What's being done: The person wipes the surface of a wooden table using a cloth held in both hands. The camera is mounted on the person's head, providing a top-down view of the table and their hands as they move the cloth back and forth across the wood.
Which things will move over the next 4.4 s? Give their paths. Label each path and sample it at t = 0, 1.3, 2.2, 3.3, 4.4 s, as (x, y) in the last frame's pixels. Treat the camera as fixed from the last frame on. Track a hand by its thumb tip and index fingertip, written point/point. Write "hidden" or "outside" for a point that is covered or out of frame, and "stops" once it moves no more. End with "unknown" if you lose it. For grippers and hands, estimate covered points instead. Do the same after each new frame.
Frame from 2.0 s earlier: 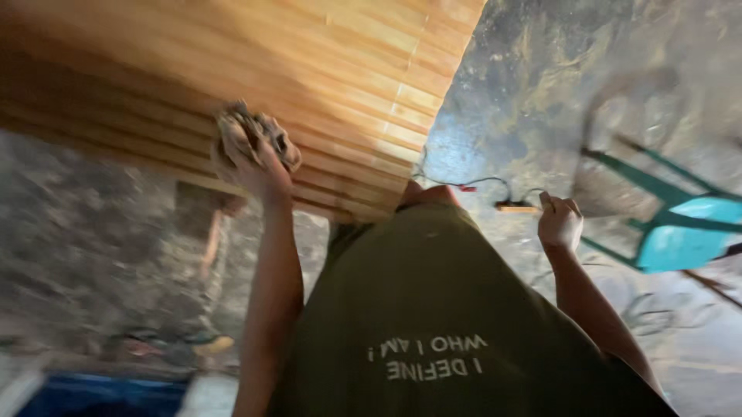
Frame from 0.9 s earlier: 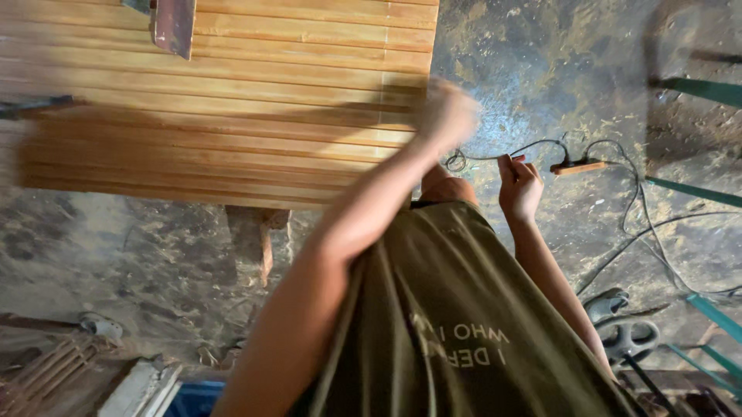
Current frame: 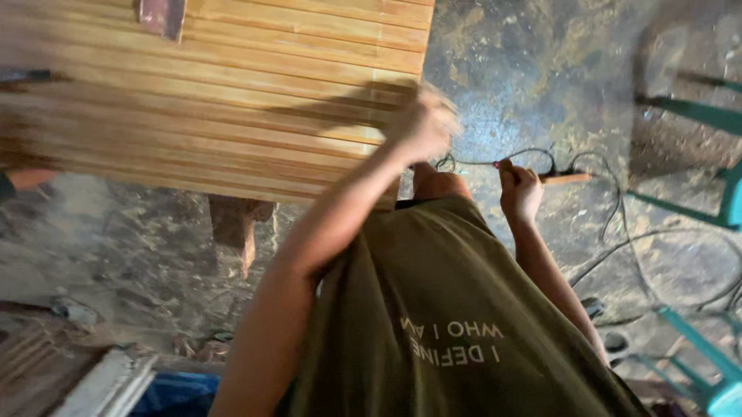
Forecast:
crumpled beige cloth: (434, 110) (325, 99) (406, 96) (258, 123) (245, 137)
small brown sandpaper piece: (506, 167) (496, 151) (494, 150) (398, 120) (401, 108)
left hand: (444, 124)/(456, 122) (348, 82)/(345, 80) (418, 105)/(424, 108) (273, 126)/(260, 120) (247, 138)/(220, 139)
right hand: (504, 166)/(508, 169) (496, 151)/(497, 149) (492, 146)/(492, 154) (409, 123)/(400, 115) (405, 125)/(386, 111)

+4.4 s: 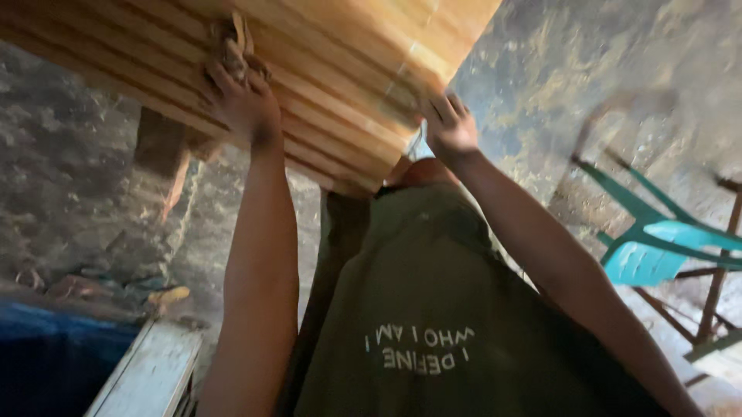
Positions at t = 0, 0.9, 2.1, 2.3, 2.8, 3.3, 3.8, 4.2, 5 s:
crumpled beige cloth: (236, 52) (242, 55) (245, 53) (253, 51) (257, 48) (264, 47) (258, 44) (213, 34) (209, 26)
small brown sandpaper piece: (429, 95) (417, 80) (337, 44) (405, 79) hidden hidden hidden hidden (363, 35)
left hand: (240, 54)/(201, 40) (247, 58)/(210, 45) (255, 61)/(215, 43) (261, 62)/(224, 42) (271, 64)/(228, 40) (275, 70)/(236, 47) (260, 69)/(222, 38) (220, 50)/(182, 21) (215, 53)/(180, 21)
right hand: (425, 114)/(414, 92) (427, 111)/(415, 93) (356, 59)/(337, 40) (398, 78)/(377, 58) (304, 22)/(289, 5) (283, 7)/outside (267, 6)/outside (286, 18)/outside (345, 61)/(342, 40)

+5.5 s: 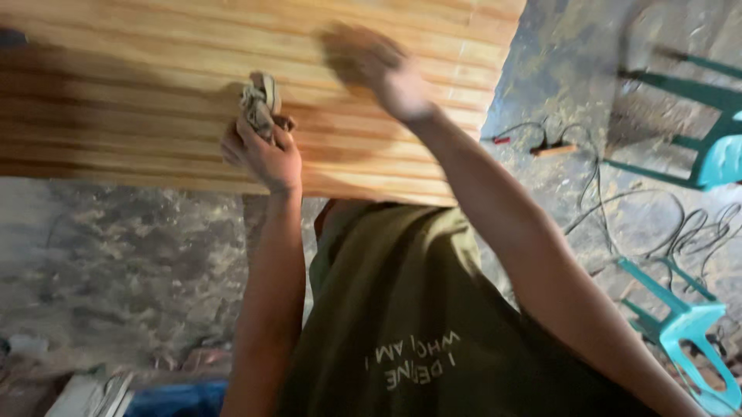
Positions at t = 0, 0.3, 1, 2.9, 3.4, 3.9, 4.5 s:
crumpled beige cloth: (263, 105) (266, 103) (269, 111) (276, 106) (275, 104) (262, 105) (247, 98)
small brown sandpaper piece: (351, 42) (352, 40) (238, 37) (365, 49) (429, 58) (496, 91) (500, 81)
left hand: (275, 122)/(245, 113) (275, 122)/(246, 112) (281, 122)/(250, 111) (284, 121)/(252, 111) (284, 125)/(252, 112) (272, 120)/(242, 113) (260, 114)/(221, 109)
right hand: (365, 72)/(356, 57) (357, 62)/(344, 51) (273, 65)/(247, 45) (346, 70)/(332, 50) (407, 74)/(395, 50) (514, 85)/(487, 85) (507, 85)/(512, 85)

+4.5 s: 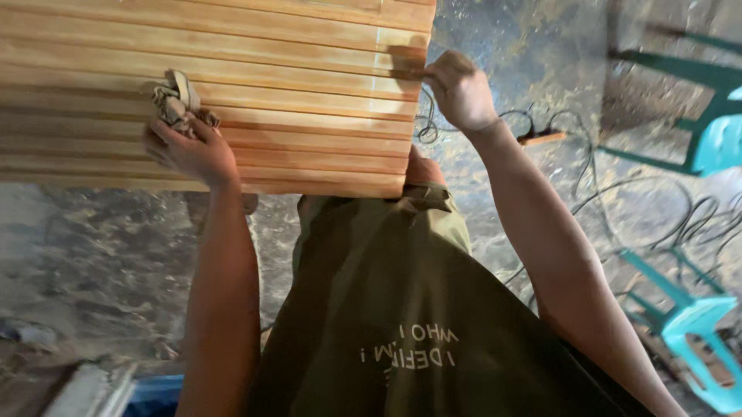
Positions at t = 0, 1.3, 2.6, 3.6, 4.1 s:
crumpled beige cloth: (177, 101) (287, 106) (278, 106) (374, 85) (305, 71)
small brown sandpaper piece: (420, 73) (430, 71) (390, 53) (505, 175) (478, 113)
left hand: (193, 115)/(151, 113) (302, 116)/(264, 114) (290, 115)/(256, 109) (406, 77)/(406, 67) (332, 75)/(332, 67)
right hand: (428, 77)/(432, 76) (431, 72)/(423, 71) (402, 77)/(395, 75) (505, 169)/(508, 177) (479, 115)/(484, 118)

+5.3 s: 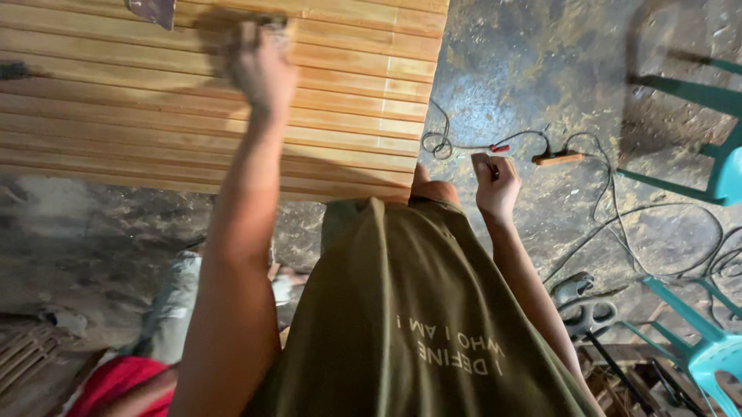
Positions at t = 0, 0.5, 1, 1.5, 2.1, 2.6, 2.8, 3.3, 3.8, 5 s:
crumpled beige cloth: (267, 35) (507, 86) (235, 69) (235, 74) (236, 74) (236, 76) (237, 79) stops
small brown sandpaper piece: (480, 160) (495, 158) (440, 66) (418, 49) (428, 43) (416, 37) (347, 42) (333, 33) (317, 26) (439, 53)
left hand: (280, 48)/(272, 34) (507, 81)/(523, 86) (235, 72)/(210, 66) (241, 88)/(213, 79) (237, 84)/(209, 76) (235, 82)/(210, 73) (239, 85)/(214, 78) (247, 91)/(220, 83) stops
right hand: (484, 165)/(489, 165) (493, 158)/(496, 163) (445, 77)/(442, 70) (426, 71)/(421, 67) (416, 64)/(406, 57) (405, 59)/(396, 49) (364, 60)/(351, 47) (353, 61)/(338, 47) (339, 64)/(314, 43) (434, 64)/(426, 60)

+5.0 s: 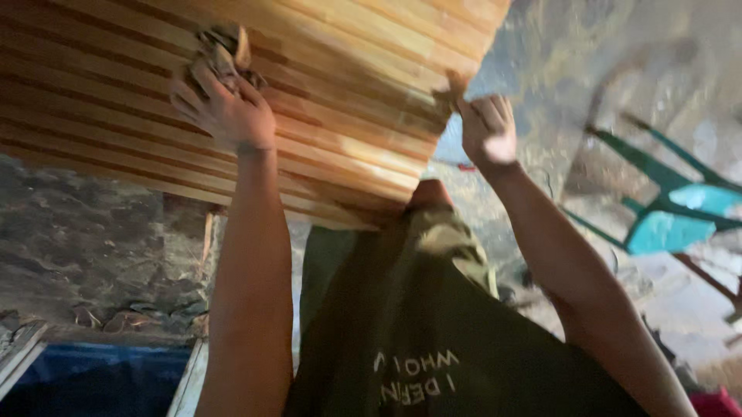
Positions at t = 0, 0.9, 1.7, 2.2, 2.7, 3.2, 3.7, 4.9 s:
small brown sandpaper piece: (456, 90) (424, 73) (380, 46) (494, 111) (456, 91) (458, 93) (443, 65) outside
left hand: (230, 69)/(196, 56) (222, 64)/(186, 49) (234, 65)/(198, 49) (230, 64)/(198, 47) (222, 64)/(190, 48) (230, 68)/(195, 50) (232, 60)/(191, 41) (246, 62)/(208, 42)
right hand: (447, 100)/(441, 93) (420, 89)/(421, 98) (368, 67)/(357, 59) (484, 108)/(477, 105) (461, 94)/(464, 93) (457, 95)/(456, 88) (435, 86)/(431, 81) (258, 2)/outside

